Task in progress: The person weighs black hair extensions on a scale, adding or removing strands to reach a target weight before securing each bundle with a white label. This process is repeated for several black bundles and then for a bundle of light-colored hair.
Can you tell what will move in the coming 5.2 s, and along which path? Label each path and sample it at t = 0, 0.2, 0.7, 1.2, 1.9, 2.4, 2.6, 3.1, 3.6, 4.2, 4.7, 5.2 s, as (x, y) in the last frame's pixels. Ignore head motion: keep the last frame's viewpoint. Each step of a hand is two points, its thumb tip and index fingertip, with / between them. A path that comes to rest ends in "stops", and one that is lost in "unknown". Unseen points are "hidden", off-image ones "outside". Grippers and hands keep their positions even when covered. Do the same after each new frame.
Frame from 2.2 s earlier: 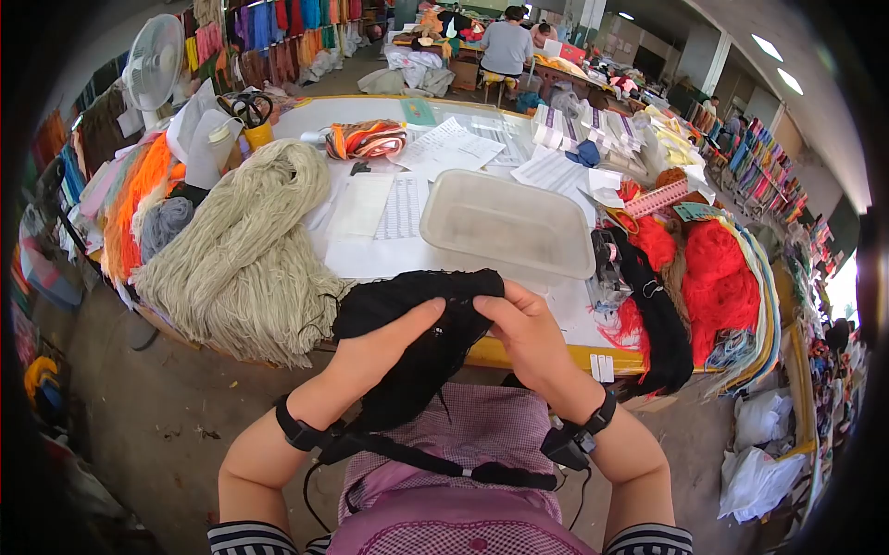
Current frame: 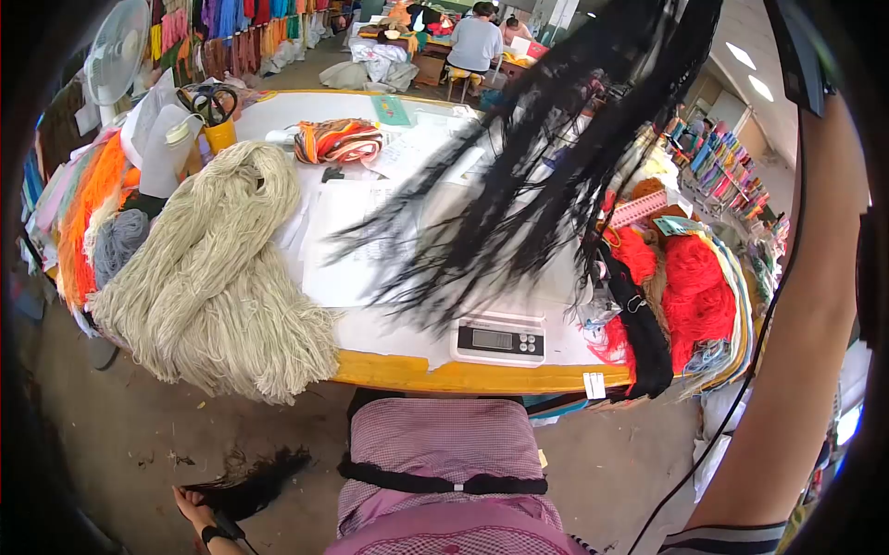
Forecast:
black hair hank: hidden hidden hidden (251, 424) (325, 413) (394, 390) (412, 383) (414, 374) (408, 372) (375, 373) (292, 434) (251, 474)
black hair bundle: hidden hidden hidden (558, 169) (504, 257) stops

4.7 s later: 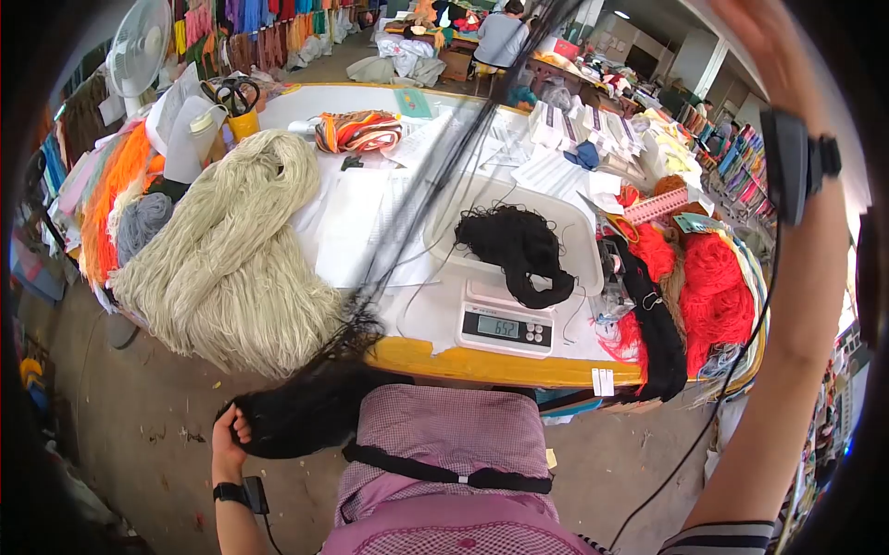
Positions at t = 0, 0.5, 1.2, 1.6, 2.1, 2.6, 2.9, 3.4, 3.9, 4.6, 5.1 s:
black hair hank: (299, 413) (255, 450) (288, 400) (420, 401) (437, 380) (425, 360) (419, 360) (415, 360) (358, 379) (281, 395) (264, 409)
black hair bundle: (517, 247) (517, 247) (517, 247) (517, 247) (517, 247) (517, 247) (517, 247) (517, 247) (517, 247) (546, 220) (728, 202)
left hand: (231, 404)/(236, 414) (222, 413)/(227, 421) (194, 370)/(217, 321) (487, 443)/(492, 365) (477, 363)/(499, 351) (452, 353)/(472, 352) (470, 366)/(478, 356) (465, 366)/(465, 364) (319, 308)/(326, 310) (218, 333)/(221, 328) (168, 341)/(182, 306)

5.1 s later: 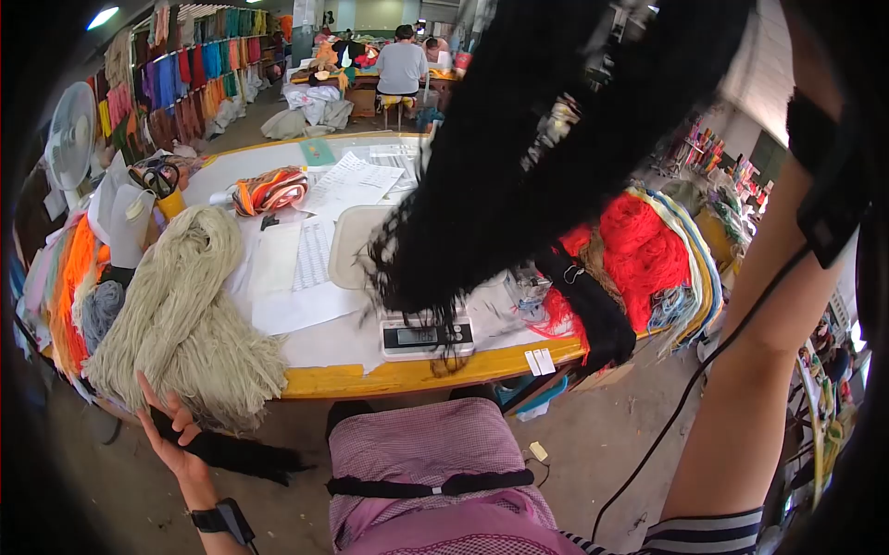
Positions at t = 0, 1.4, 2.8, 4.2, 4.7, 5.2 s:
black hair hank: (233, 452) (432, 397) (385, 390) (360, 388) (355, 390) (365, 383)
black hair bundle: (535, 153) (472, 430) (453, 434) (419, 426) (417, 428) (425, 419)
white label: (547, 361) (542, 359) (437, 423) (398, 399) (390, 398) (409, 377)
left hand: (141, 403)/(147, 373) (477, 417)/(481, 371) (434, 407)/(432, 381) (414, 394)/(411, 389) (405, 396)/(404, 388) (415, 373)/(417, 370)

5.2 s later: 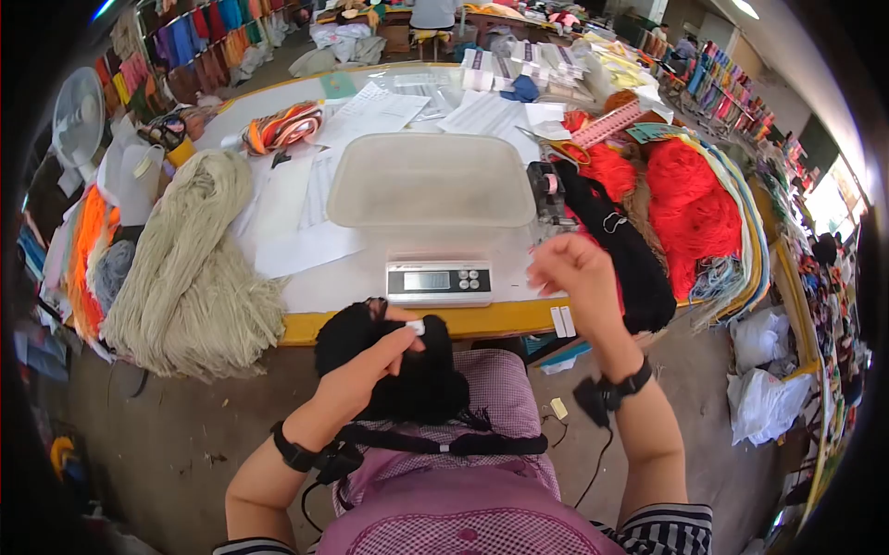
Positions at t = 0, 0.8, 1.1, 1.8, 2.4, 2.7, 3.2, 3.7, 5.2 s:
black hair hank: (350, 340) (371, 351) (280, 363) (236, 348) (333, 361) (330, 347) (302, 340) (258, 364) (262, 444)
black hair bundle: (428, 377) (440, 369) (479, 378) (437, 445) stops
black hair bundle: hidden hidden hidden hidden hidden hidden hidden (346, 267) (491, 78)
white label: (415, 327) (470, 343) (504, 374) (446, 448) stops
left hand: (408, 332)/(414, 326) (439, 372)/(430, 324) (272, 349)/(253, 295) (158, 291)/(245, 259) (334, 303)/(361, 301) (339, 296)/(353, 299) (311, 299)/(322, 291) (176, 349)/(181, 367) (205, 429)/(212, 441)
right hand: (541, 254)/(539, 255) (453, 352)/(450, 332) (583, 422)/(574, 389) (474, 417)/(464, 400) (389, 320)/(377, 319) (383, 303)/(366, 292) (342, 291)/(327, 293) (270, 253)/(298, 259) unknown

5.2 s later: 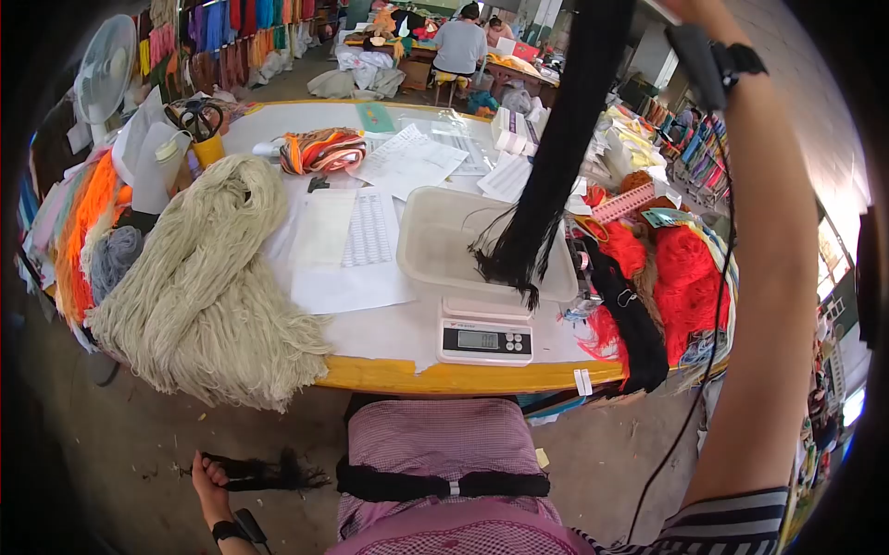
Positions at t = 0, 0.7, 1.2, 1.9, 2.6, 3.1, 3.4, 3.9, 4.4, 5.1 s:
black hair hank: (257, 473) (276, 421) (430, 404) (410, 394) (345, 411) (276, 434) (273, 440) (268, 453) (298, 413) (392, 374)
black hair bundle: (556, 160) (481, 258) (483, 258) stops
left hand: (195, 450)/(202, 464) (238, 377)/(245, 362) (470, 417)/(477, 381) (437, 384)/(448, 376) (264, 381)/(270, 398) (221, 459)/(224, 466) unknown
right hand: outside (507, 332)/(522, 289) (462, 405)/(449, 411) (468, 387)/(456, 389) (460, 335)/(458, 360) unknown

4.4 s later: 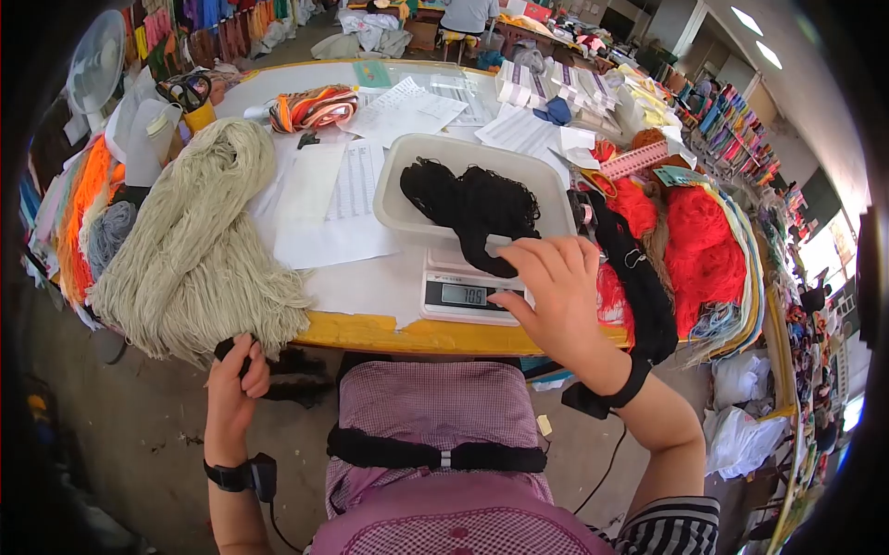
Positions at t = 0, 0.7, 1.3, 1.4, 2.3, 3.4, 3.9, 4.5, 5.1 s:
black hair hank: (271, 372) (355, 329) (384, 299) (382, 299) (386, 295) (250, 366) (148, 405) (291, 358) (464, 374)
black hair bundle: (475, 205) (476, 208) (474, 207) (475, 206) (478, 213) (518, 194) (642, 220) (492, 431) (506, 421)
left hand: (244, 336)/(251, 355) (367, 292)/(391, 279) (459, 265)/(461, 265) (456, 266)/(459, 266) (458, 274)/(465, 274) (150, 332)/(150, 332) (110, 377)/(116, 362) (339, 360)/(351, 322) (518, 407)/(525, 348)
right hand: (505, 295)/(511, 260) (522, 273)/(522, 255) (486, 266)/(488, 261) (477, 275)/(482, 270) (496, 274)/(494, 280) (605, 147)/(603, 154) (807, 206)/(791, 239) (495, 403)/(519, 410) (597, 347)/(608, 347)

